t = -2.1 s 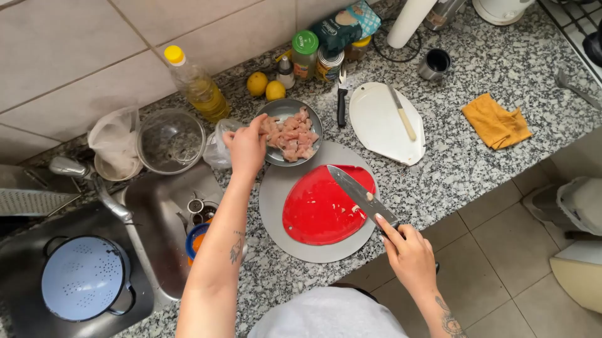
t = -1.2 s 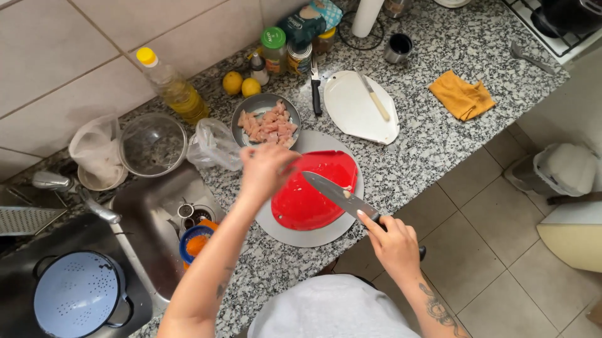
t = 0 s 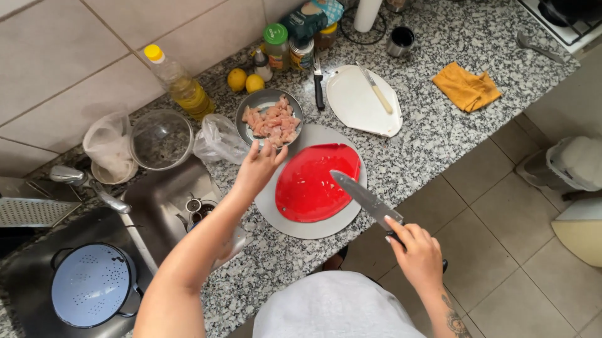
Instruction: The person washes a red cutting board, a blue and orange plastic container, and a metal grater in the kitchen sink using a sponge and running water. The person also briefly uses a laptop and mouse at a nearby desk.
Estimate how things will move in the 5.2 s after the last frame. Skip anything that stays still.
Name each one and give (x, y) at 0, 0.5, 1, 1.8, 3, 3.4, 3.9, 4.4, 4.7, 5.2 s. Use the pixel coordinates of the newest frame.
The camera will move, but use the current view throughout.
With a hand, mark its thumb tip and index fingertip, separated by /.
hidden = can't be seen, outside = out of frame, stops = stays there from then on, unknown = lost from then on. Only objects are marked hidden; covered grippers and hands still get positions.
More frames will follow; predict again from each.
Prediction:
large black-handled chef's knife: (380, 210) (364, 220) (343, 217) (322, 219) (269, 169) (251, 175) (312, 198) (307, 186) (345, 195) hidden
small clear plastic bag: (219, 140) (219, 140) (219, 140) (219, 140) (219, 140) (221, 144) (218, 170) (336, 190) (459, 202) outside
small raw chicken scrap: hidden (343, 183) (327, 183) (304, 184) (241, 143) hidden hidden hidden hidden hidden
left hand: (264, 161)/(283, 145) (310, 192)/(318, 178) (299, 195)/(304, 183) (289, 199)/(293, 182) (217, 178)/(200, 160) (236, 161)/(220, 152) (224, 174)/(210, 164) (330, 201)/(325, 188) (434, 214)/(446, 207) (592, 198)/(598, 198)
right hand: (392, 239)/(389, 219) (376, 249)/(374, 222) (350, 254)/(352, 226) (333, 240)/(331, 221) (287, 183)/(280, 166) (264, 186)/(255, 170) (331, 219)/(318, 202) (325, 232)/(352, 181) (461, 206)/(468, 200) outside

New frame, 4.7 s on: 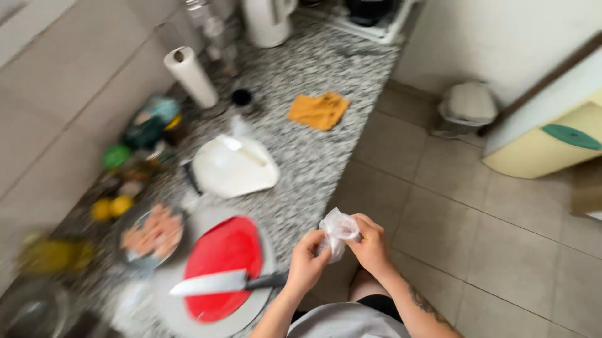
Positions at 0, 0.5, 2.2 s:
small clear plastic bag: (338, 231) (465, 157) (528, 94)
left hand: (327, 252)/(334, 238) (454, 159)/(458, 157) (469, 26)/(459, 31)
right hand: (344, 232)/(346, 225) (479, 168)/(476, 157) (536, 93)/(533, 94)

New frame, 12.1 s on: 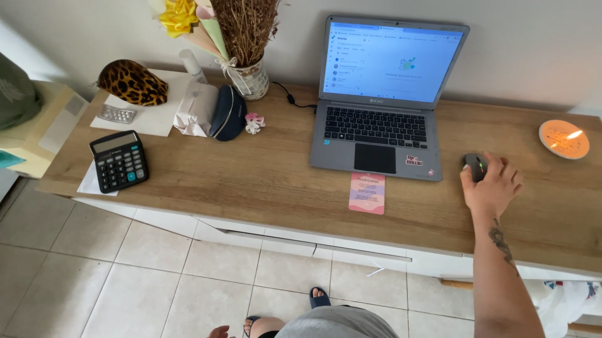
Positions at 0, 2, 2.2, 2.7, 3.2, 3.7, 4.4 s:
right hand: (469, 169)/(486, 157) outside outside outside outside outside outside

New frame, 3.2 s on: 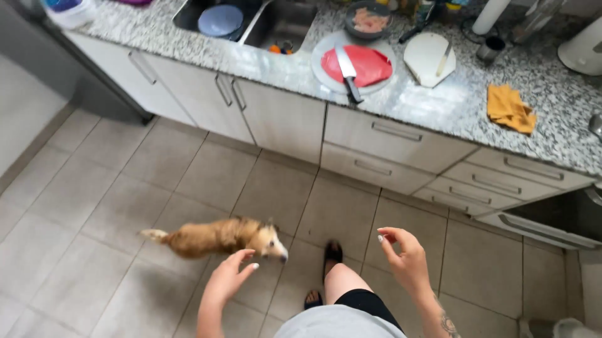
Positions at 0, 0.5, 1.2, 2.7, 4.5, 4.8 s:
large black-handled chef's knife: (348, 72) (351, 75) (409, 72) (318, 26) (331, 65) (331, 65)
red cutting board: (357, 65) (357, 65) (357, 67) (272, 7) (286, 22) (279, 22)
left hand: (255, 266)/(253, 254) (270, 150)/(271, 148) (296, 50)/(301, 54) outside unknown
right hand: (384, 239)/(380, 233) (352, 92)/(363, 84) (372, 77)/(379, 87) (281, 13)/(290, 18) (287, 11)/(301, 12) (285, 30)/(296, 32)

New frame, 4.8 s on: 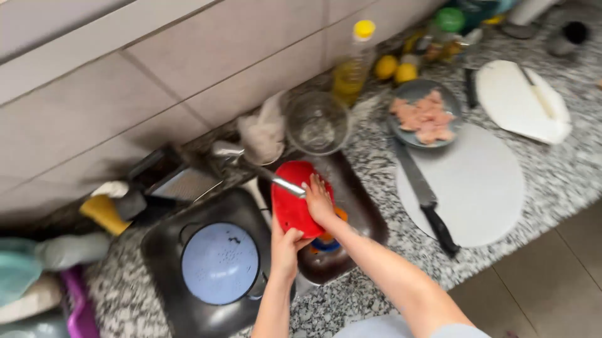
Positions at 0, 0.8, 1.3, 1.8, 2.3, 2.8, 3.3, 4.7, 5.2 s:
red cutting board: (299, 199) (291, 206) (307, 211) (305, 218) (315, 215) (325, 217) (322, 222) (342, 215) (338, 205)
left hand: (301, 235)/(284, 203) (303, 235)/(273, 209) (302, 239)/(281, 214) (296, 247)/(281, 216) (281, 217)/(262, 205) (312, 195)/(297, 188) (328, 183)/(315, 173) (311, 201)/(301, 198) (351, 214)/(336, 194)
right hand: (302, 192)/(308, 178) (300, 204)/(300, 194) (289, 209)/(290, 190) (286, 207)/(282, 190) (347, 194)/(344, 189) (349, 209)/(345, 208) (348, 207)/(344, 207) (373, 208)/(370, 207) (374, 204)/(372, 201)

